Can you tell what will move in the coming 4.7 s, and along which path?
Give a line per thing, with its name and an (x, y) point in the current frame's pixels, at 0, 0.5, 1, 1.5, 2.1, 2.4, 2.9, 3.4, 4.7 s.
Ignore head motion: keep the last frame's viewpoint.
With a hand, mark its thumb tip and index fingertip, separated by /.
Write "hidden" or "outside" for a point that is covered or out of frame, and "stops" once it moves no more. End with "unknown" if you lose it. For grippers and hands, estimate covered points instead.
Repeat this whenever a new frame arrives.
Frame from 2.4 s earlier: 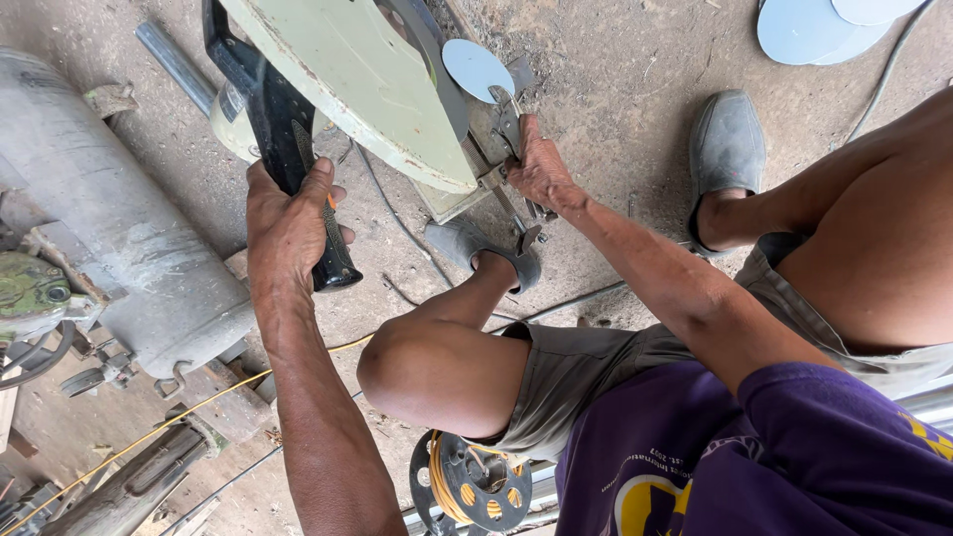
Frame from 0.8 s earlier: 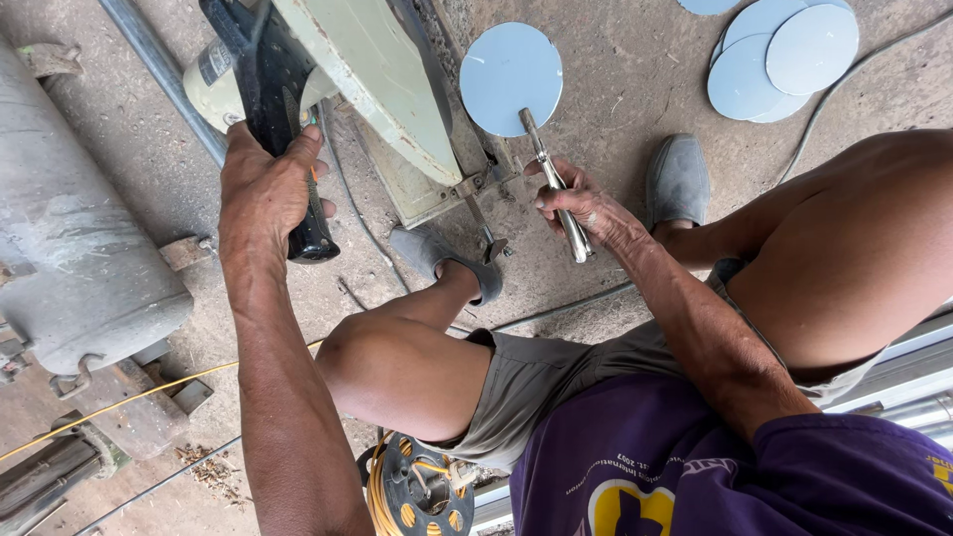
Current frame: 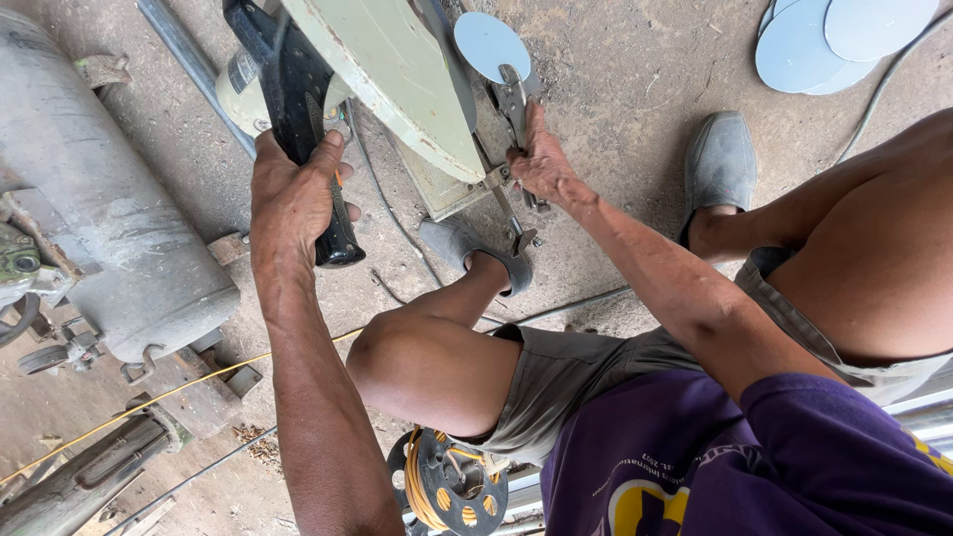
light blue metal disc: (491, 48) (495, 70) (490, 51) (535, 41) (545, 48) (527, 73) (484, 103) (490, 94) (504, 61)
silver locking pliers: (518, 128) (527, 152) (548, 110) (615, 126) (606, 157) (567, 164) (516, 186) (512, 168) (541, 133)
right hand: (521, 95)/(517, 97) (522, 128)/(526, 112) (552, 85)/(542, 126) (607, 154)/(600, 124) (589, 180)/(585, 155) (554, 190)/(559, 158) (505, 207)/(515, 184) (497, 186)/(513, 166) (554, 128)/(533, 138)

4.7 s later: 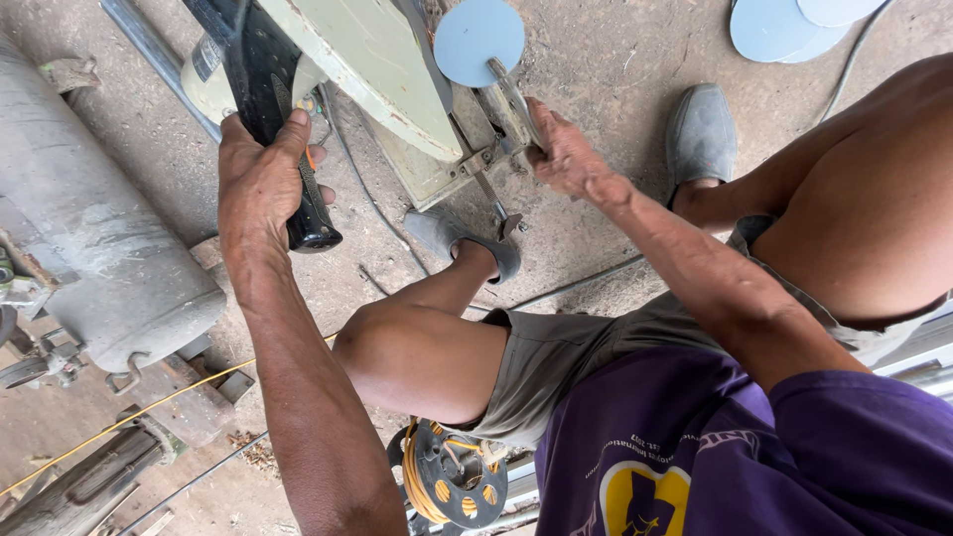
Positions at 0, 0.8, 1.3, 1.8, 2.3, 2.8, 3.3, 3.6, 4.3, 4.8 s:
light blue metal disc: (478, 40) outside (520, 23) (500, 35) (459, 33) (476, 67) (481, 38) (469, 64) (492, 56) (475, 34)
silver locking pliers: (520, 113) (622, 118) (605, 138) (542, 109) (493, 109) (552, 123) (550, 130) (540, 142) (546, 104) (546, 64)
pale green chop saw with black handle: (335, 60) (318, 8) (314, 23) (329, 48) (325, 57) stops
right hand: (532, 106)/(512, 119) (623, 140)/(592, 121) (603, 167)/(579, 148) (527, 128)/(537, 118) (501, 80)/(487, 105) (544, 149)/(543, 131) (540, 164)/(534, 139) (531, 178)/(532, 159) (551, 131)/(550, 103) (569, 97)/(552, 68)

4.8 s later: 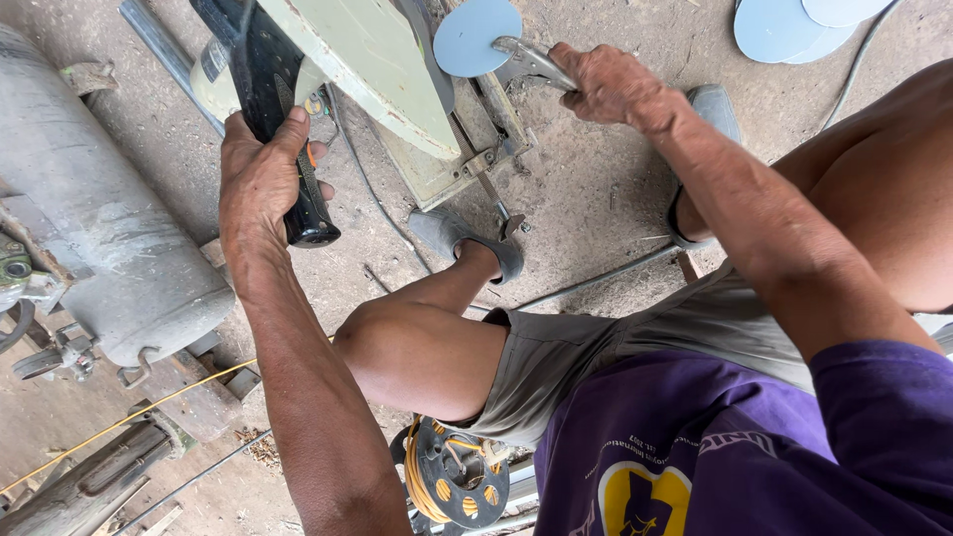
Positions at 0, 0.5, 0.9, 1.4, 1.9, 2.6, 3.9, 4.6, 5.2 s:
light blue metal disc: (478, 36) (502, 66) (494, 16) (473, 32) (489, 54) (492, 40) outside (488, 36) (462, 17)
silver locking pliers: (548, 65) (601, 89) (539, 96) (539, 92) (572, 56) (558, 41) (603, 90) (559, 71) (524, 46)
pale green chop saw with black handle: (331, 60) (331, 54) (332, 57) (330, 65) (331, 58) (336, 62) (309, 46) (330, 58) (328, 54)
right hand: (571, 97)/(554, 68) (603, 118)/(592, 93) (521, 128)/(520, 113) (537, 111)/(520, 101) (606, 79)/(592, 51) (593, 43)/(582, 9) (587, 129)/(580, 111) (572, 95)/(571, 81) (544, 77)/(543, 61)

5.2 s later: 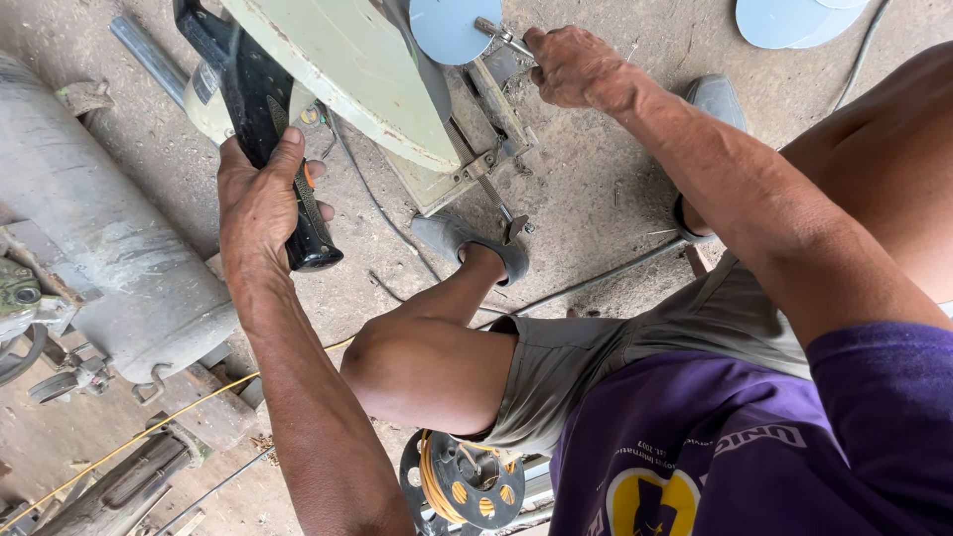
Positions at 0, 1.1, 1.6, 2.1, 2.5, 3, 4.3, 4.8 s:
light blue metal disc: (454, 19) (475, 17) (457, 23) (470, 50) (470, 73) (508, 60) hidden (530, 36)
silver locking pliers: (520, 46) (547, 56) (517, 74) (556, 92) (544, 137) (569, 107) (661, 118) (589, 134)
pale green chop saw with black handle: (320, 71) (325, 71) (289, 31) (290, 57) (321, 93) (315, 46) (321, 115) (325, 87)
left hand: (298, 132)/(272, 126) (298, 128)/(276, 129) (283, 144)/(254, 133) (282, 144)/(250, 131) (300, 121)/(281, 128) (330, 73)/(301, 102) (323, 63)/(312, 53) (296, 121)/(280, 126)
right hand: (541, 76)/(540, 60) (549, 97)/(550, 65) (540, 103)/(511, 70) (548, 126)/(551, 85) (535, 150)/(540, 135) (553, 130)/(559, 121) (610, 94)/(607, 101) (573, 147)/(577, 138)

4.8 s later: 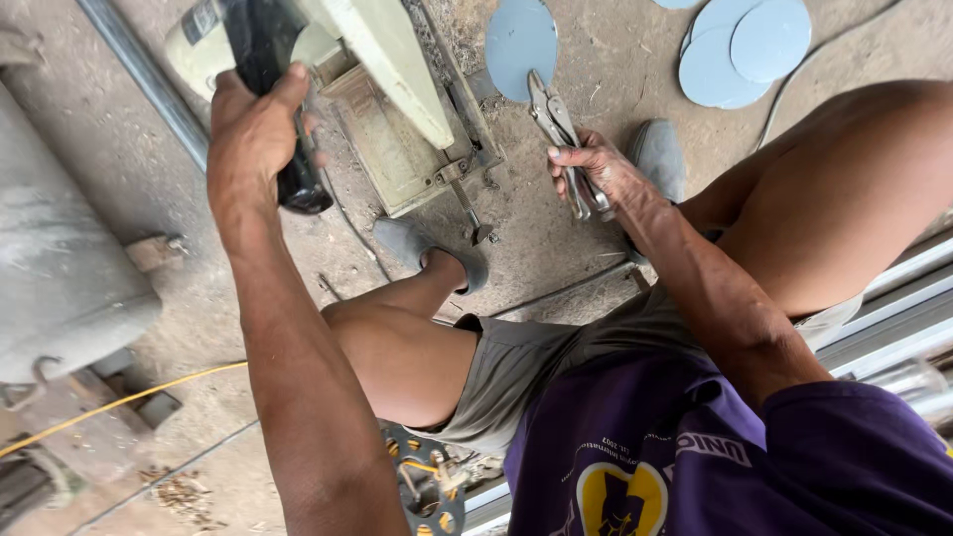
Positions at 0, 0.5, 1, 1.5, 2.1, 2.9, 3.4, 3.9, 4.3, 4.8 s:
light blue metal disc: (521, 48) (474, 31) (461, 35) (468, 37) (452, 64) (453, 74) (459, 27) (454, 29) (463, 44) (436, 44)
silver locking pliers: (564, 143) (510, 111) (526, 95) (551, 77) (510, 109) (524, 134) (492, 98) (485, 100) (536, 75) (483, 122)
pale green chop saw with black handle: (335, 45) (337, 21) (326, 22) (332, 23) (334, 23) (336, 29) stops
right hand: (549, 152)/(552, 147) (505, 142)/(505, 111) (515, 120)/(507, 114) (550, 105)/(554, 93) (518, 142)/(525, 110) (525, 158)/(526, 142) (506, 135)/(501, 68) (480, 111)/(501, 72) (548, 109)/(519, 56) (499, 155)/(507, 128)

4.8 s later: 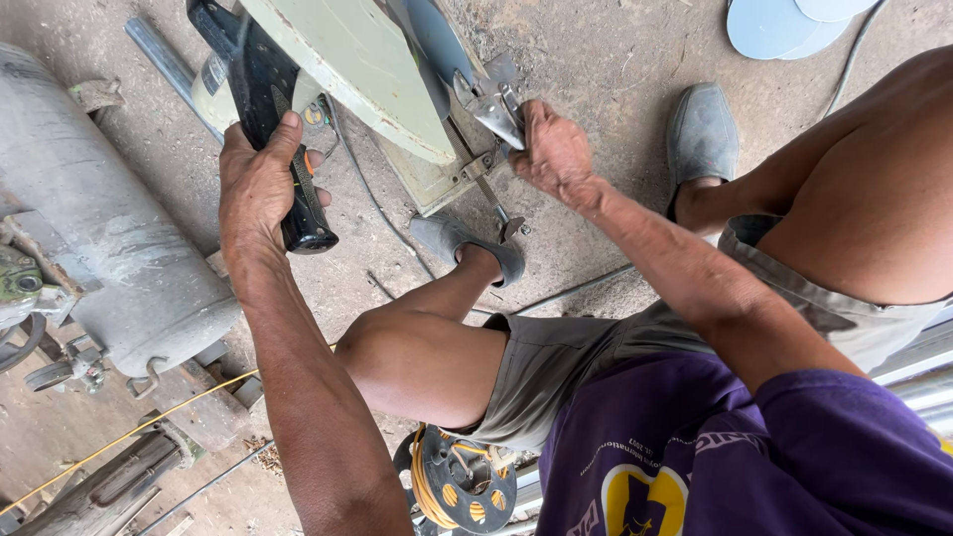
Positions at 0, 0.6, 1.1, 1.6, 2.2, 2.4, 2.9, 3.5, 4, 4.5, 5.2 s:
light blue metal disc: (444, 42) (493, 100) (481, 48) (465, 84) (448, 59) (463, 87) outside outside outside outside outside
silver locking pliers: (500, 116) (557, 113) (524, 105) (542, 159) (511, 147) (536, 156) outside (838, 113) (740, 169) (743, 178) (659, 93)
pale green chop saw with black handle: (328, 65) (327, 63) (325, 61) (326, 68) (329, 77) (331, 81) (309, 64) stops
left hand: (297, 114)/(282, 117) (294, 113)/(280, 117) (295, 113)/(282, 119) (296, 114)/(279, 115) (297, 114)/(280, 115) (299, 113)/(284, 117) (285, 99)/(285, 126) (282, 85)/(185, 76) outside outside (274, 161)/(178, 162)
right hand: (520, 148)/(527, 120) (591, 120)/(585, 89) (522, 127)/(517, 99) (545, 176)/(531, 163) (507, 166)/(506, 162) (530, 173)/(528, 167) outside (894, 201)/(810, 143) (829, 240)/(728, 181) (802, 267)/(712, 182) (627, 124)/(660, 44)

